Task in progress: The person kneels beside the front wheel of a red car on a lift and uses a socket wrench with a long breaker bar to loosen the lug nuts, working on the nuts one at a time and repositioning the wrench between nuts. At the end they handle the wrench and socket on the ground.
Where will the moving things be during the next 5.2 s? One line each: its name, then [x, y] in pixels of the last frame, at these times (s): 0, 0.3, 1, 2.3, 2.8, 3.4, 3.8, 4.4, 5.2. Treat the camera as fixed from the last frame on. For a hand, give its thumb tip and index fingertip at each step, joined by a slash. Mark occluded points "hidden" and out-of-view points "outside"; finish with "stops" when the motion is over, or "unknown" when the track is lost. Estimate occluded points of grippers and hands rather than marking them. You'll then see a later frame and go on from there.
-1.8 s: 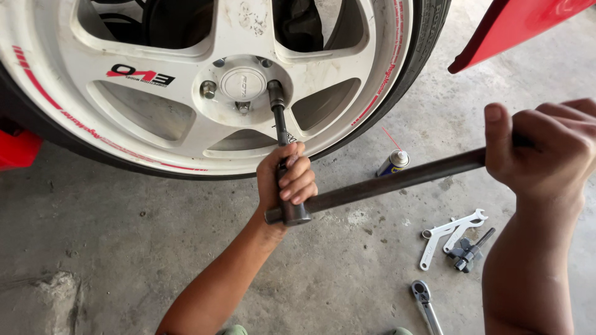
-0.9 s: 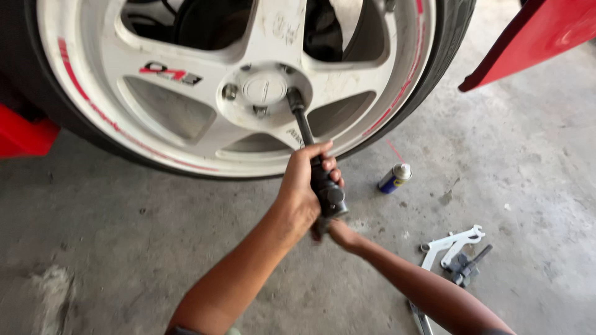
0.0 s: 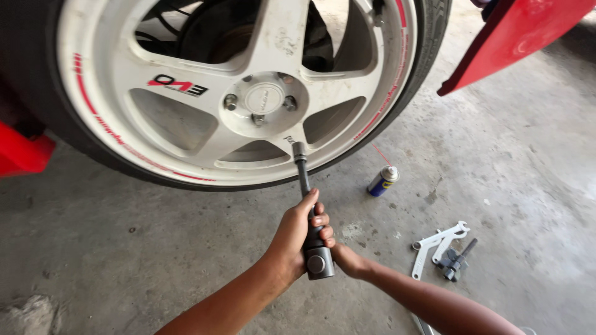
long steel sliding T-handle breaker bar: [319, 261] [334, 268] [322, 305] [337, 262] [344, 254] [323, 254] stops
socket with extension bar: [304, 179] [326, 193] [429, 175] [326, 149] [318, 128] [320, 117] [327, 121] [330, 121] [334, 110]
left hand: [314, 190]/[317, 211] [336, 206]/[335, 225] [393, 278]/[388, 300] [384, 221]/[394, 226] [377, 211]/[385, 222] [363, 201]/[358, 214] [362, 199]/[357, 212] [361, 198]/[356, 212] [363, 198]/[361, 211]
right hand: [321, 243]/[309, 244] [348, 199]/[328, 211] [439, 160]/[427, 176] [327, 170]/[333, 143] [321, 141]/[323, 114] [314, 142]/[331, 115] [326, 141]/[346, 125] [326, 153]/[349, 126] [331, 122]/[339, 124]

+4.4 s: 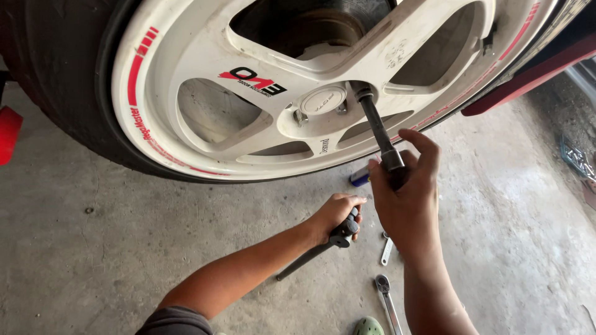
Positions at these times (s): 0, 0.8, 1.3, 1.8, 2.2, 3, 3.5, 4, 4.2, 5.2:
socket with extension bar: [379, 131] [374, 114] [361, 140] [344, 117] [347, 122] [340, 122] [343, 115] [351, 159] [359, 151] [347, 137]
left hand: [365, 197]/[358, 210] [364, 196]/[360, 208] [363, 191]/[361, 204] [356, 186]/[360, 199] [362, 188]/[357, 200] [356, 189]/[354, 200] [353, 192]/[355, 201] [347, 192]/[353, 203] stops
right hand: [371, 165]/[398, 140] [371, 128]/[372, 129] [363, 161]/[373, 148] [343, 136]/[354, 115] [352, 121]/[337, 121] [336, 144]/[347, 119] [348, 126]/[329, 118] [364, 178]/[345, 167] [358, 167]/[355, 153] [346, 151]/[359, 134]

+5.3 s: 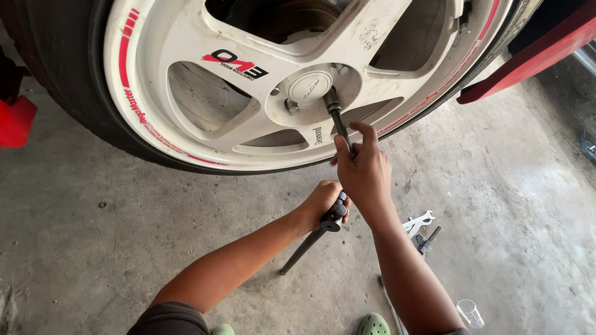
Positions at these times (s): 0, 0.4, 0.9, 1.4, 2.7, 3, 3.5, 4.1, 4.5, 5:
long steel sliding T-handle breaker bar: [315, 235] [315, 235] [315, 237] [316, 238] [302, 246] [291, 240] [300, 244] [310, 246] [308, 245] [298, 240]
socket with extension bar: [341, 127] [343, 129] [343, 131] [341, 132] [379, 170] [366, 189] [350, 193] [354, 194] [353, 194] [336, 189]
left hand: [348, 182]/[348, 195] [346, 181]/[351, 195] [342, 187]/[347, 197] [349, 186]/[352, 196] [336, 203]/[337, 217] [322, 187]/[313, 219] [338, 193]/[332, 218] [359, 209]/[337, 225] [354, 208]/[337, 223] [328, 185]/[327, 222]
right hand: [339, 140]/[350, 129] [345, 164]/[362, 145] [343, 159]/[352, 155] [338, 158]/[355, 145] [363, 184]/[356, 177] [366, 178]/[360, 189] [347, 173]/[349, 200] [351, 174]/[356, 200] [350, 178]/[354, 205] [353, 180]/[317, 185]

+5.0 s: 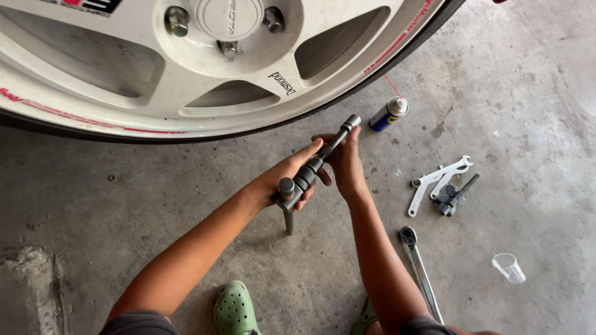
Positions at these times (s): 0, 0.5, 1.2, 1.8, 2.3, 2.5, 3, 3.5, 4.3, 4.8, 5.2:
long steel sliding T-handle breaker bar: [288, 205] [314, 235] [453, 175] [458, 129] [397, 154] [390, 157] [374, 166] [378, 165] [373, 158] [416, 181] [465, 149]
socket with extension bar: [334, 142] [366, 164] [298, 92] [302, 66] [304, 63] [301, 64] [300, 65] [301, 66] [302, 61] [330, 93] [304, 37]
left hand: [318, 140]/[322, 182] [355, 184]/[344, 211] [327, 109]/[328, 152] [330, 77]/[326, 120] [332, 81]/[334, 108] [328, 86]/[335, 111] [330, 92]/[334, 117] [335, 93]/[337, 118] [335, 81]/[339, 108] [372, 134]/[366, 157] [349, 71]/[344, 104]
right hand: [358, 129]/[318, 139] [298, 228]/[296, 218] [466, 159]/[513, 166] [494, 114]/[537, 110] [410, 159]/[421, 149] [416, 165]/[419, 152] [418, 104]/[414, 132] [483, 78]/[463, 102] [392, 117]/[384, 143] [467, 123]/[472, 147] [574, 88]/[555, 128]

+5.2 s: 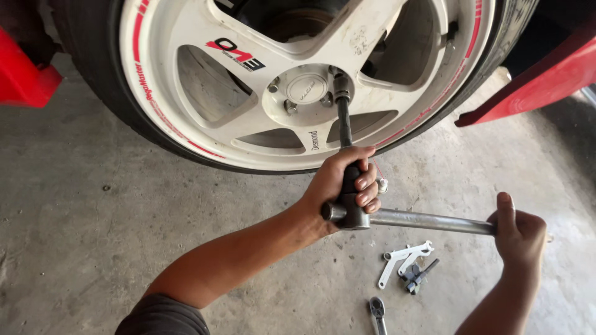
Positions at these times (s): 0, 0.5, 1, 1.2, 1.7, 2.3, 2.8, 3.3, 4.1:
long steel sliding T-handle breaker bar: [433, 222] [453, 195] [450, 191] [393, 201] [359, 198] [345, 196] [347, 195] [339, 231] [458, 204]
socket with extension bar: [344, 119] [345, 112] [352, 106] [353, 107] [345, 107] [337, 113] [339, 113] [340, 129] [342, 122]
left hand: [368, 147]/[360, 167] [374, 131]/[365, 151] [382, 124]/[377, 140] [386, 128]/[383, 143] [374, 132]/[373, 147] [363, 141]/[355, 134] [359, 135]/[360, 141] [348, 157]/[353, 168] [357, 137]/[359, 161]
right hand: [501, 198]/[491, 225] [558, 152]/[547, 180] [525, 153]/[527, 183] [398, 190]/[390, 199] [303, 208]/[292, 215] [257, 192]/[262, 226] [270, 188]/[276, 216] [363, 197]/[344, 224] [541, 160]/[544, 186]

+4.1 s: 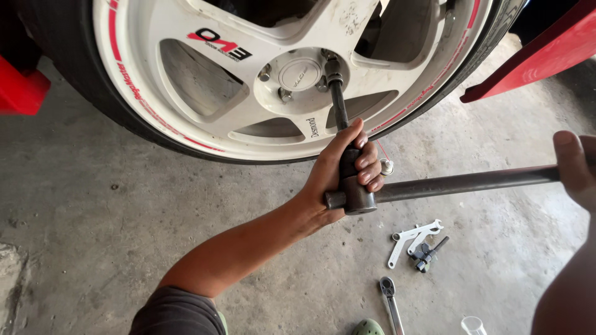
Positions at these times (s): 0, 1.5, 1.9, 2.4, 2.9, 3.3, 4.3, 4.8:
long steel sliding T-handle breaker bar: [466, 182] [477, 175] [467, 177] [464, 163] [452, 178] [439, 165] [395, 173] [332, 191]
socket with extension bar: [339, 105] [345, 98] [344, 94] [342, 90] [317, 109] [297, 96] [313, 84] [303, 86]
left hand: [355, 120]/[358, 145] [370, 115]/[373, 141] [373, 112]/[369, 137] [375, 112]/[370, 132] [343, 132]/[340, 151] [318, 116]/[314, 138] [341, 100]/[336, 118] [325, 106]/[328, 120]
right hand: [555, 129]/[559, 157] [568, 118]/[568, 146] [572, 138]/[553, 165] unknown

